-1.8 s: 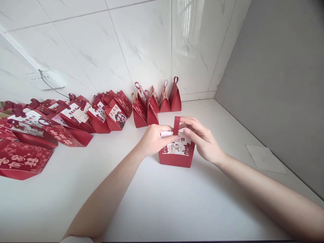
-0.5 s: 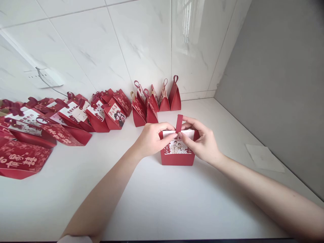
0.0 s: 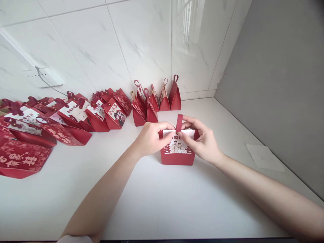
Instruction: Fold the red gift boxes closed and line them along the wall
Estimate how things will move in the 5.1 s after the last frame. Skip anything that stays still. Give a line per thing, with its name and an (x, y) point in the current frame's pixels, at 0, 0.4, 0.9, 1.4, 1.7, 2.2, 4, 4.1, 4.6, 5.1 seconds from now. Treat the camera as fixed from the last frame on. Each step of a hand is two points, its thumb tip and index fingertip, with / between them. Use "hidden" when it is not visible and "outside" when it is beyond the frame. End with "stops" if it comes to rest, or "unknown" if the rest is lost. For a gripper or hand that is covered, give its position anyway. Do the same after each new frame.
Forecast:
red gift box with white wedding label: (178, 147) (178, 147) (178, 146) (174, 129) (171, 128) (170, 127) (174, 131) (174, 131) (173, 128) (166, 122)
left hand: (174, 134)/(175, 136) (173, 134)/(174, 135) (174, 133)/(175, 133) (168, 135)/(167, 126) (162, 130)/(164, 126) (160, 129)/(163, 126) (172, 147)/(172, 124) (174, 146)/(175, 126) (172, 140)/(172, 126) (155, 126)/(160, 122)
right hand: (181, 134)/(180, 118) (180, 134)/(179, 118) (180, 133)/(181, 116) (183, 129)/(180, 120) (179, 135)/(180, 117) (178, 135)/(177, 121) (180, 141)/(180, 121) (179, 141)/(178, 122) (179, 140)/(177, 120) (178, 137)/(178, 120)

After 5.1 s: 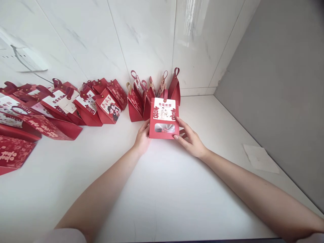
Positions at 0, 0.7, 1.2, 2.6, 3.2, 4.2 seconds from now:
red gift box with white wedding label: (164, 119) (169, 123) (169, 124) (174, 120) (160, 125) (165, 120)
left hand: (152, 122)/(157, 118) (161, 130)/(162, 122) (156, 125)/(161, 120) (164, 133)/(164, 121) (133, 125)/(141, 118) (149, 133)/(144, 115)
right hand: (176, 136)/(177, 118) (180, 130)/(179, 117) (180, 129)/(178, 121) (177, 135)/(173, 125) (177, 140)/(174, 141) (176, 141)/(173, 135)

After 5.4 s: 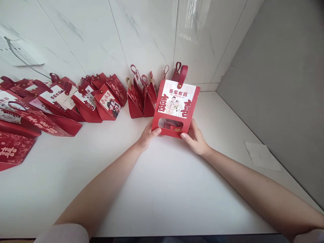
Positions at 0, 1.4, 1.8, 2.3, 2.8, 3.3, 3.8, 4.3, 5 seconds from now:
red gift box with white wedding label: (175, 109) (171, 112) (171, 112) (171, 112) (171, 114) (171, 113) (176, 124) (170, 123) (159, 120)
left hand: (160, 129)/(163, 120) (165, 132)/(167, 130) (160, 132)/(164, 129) (159, 132)/(164, 128) (159, 131)/(166, 129) (154, 125)/(160, 142) (161, 134)/(165, 134) (158, 126)/(158, 124) (157, 128)/(163, 118)
right hand: (181, 134)/(182, 116) (190, 129)/(187, 113) (188, 131)/(186, 113) (188, 132)/(186, 113) (189, 139)/(190, 113) (191, 136)/(190, 112) (186, 130)/(184, 120) (187, 127)/(181, 119) (177, 141)/(166, 138)

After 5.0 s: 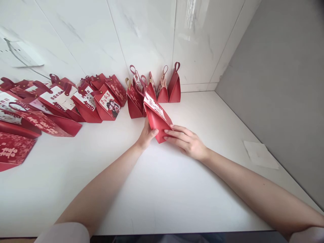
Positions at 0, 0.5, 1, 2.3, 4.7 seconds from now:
red gift box with white wedding label: (158, 119) (160, 123) (164, 124) (158, 155) hidden
left hand: (156, 127)/(162, 118) (152, 125)/(159, 116) (141, 119)/(139, 115) (151, 145)/(146, 142) unknown
right hand: (176, 141)/(165, 138) (180, 130)/(180, 117) (184, 127)/(179, 137) (183, 126)/(181, 139) (178, 133)/(182, 144)

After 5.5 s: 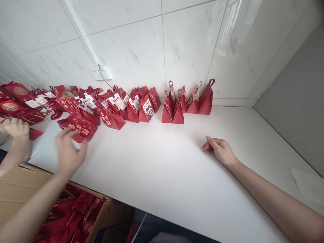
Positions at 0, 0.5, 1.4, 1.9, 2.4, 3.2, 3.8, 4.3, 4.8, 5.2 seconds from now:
red gift box with white wedding label: (134, 109) (133, 109) (187, 127) (207, 133) (205, 130) (202, 124) (202, 125) (206, 122) (202, 128) (195, 120)
left hand: (98, 137)/(92, 127) (131, 104)/(125, 99) (176, 111)/(179, 120) (199, 137)/(195, 131) (196, 130)/(193, 134) (183, 121)/(190, 119) (180, 119)/(190, 118) (190, 123)/(184, 112) (200, 133)/(201, 124) (187, 119)/(189, 122)
right hand: (206, 137)/(206, 149) (205, 136)/(203, 149) (203, 139)/(200, 140) (228, 126)/(207, 126) unknown

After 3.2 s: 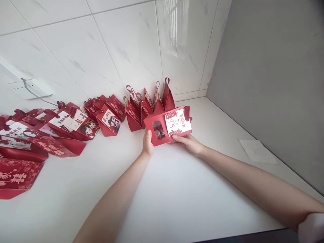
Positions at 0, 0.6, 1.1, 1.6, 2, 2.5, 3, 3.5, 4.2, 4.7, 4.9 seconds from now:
red gift box with white wedding label: (168, 126) (169, 128) (171, 123) (169, 131) (162, 123) (170, 126) (163, 127) (162, 123) (176, 123) (173, 120) (173, 120)
left hand: (148, 129)/(157, 124) (145, 128)/(156, 123) (155, 130)/(149, 119) (166, 137)/(167, 127) (153, 126)/(157, 127) (175, 139)/(175, 130) (175, 140)/(178, 131) (150, 129)/(145, 119) (161, 134)/(166, 127) (152, 130)/(160, 126) (150, 130)/(158, 124)
right hand: (173, 136)/(169, 132) (173, 145)/(170, 136) (177, 131)/(173, 133) (182, 129)/(187, 119) (179, 128)/(180, 126) (191, 132)/(188, 114) (181, 138)/(181, 119) (174, 136)/(172, 131) (168, 146)/(166, 132) (170, 141)/(168, 133) (170, 141)/(169, 130)

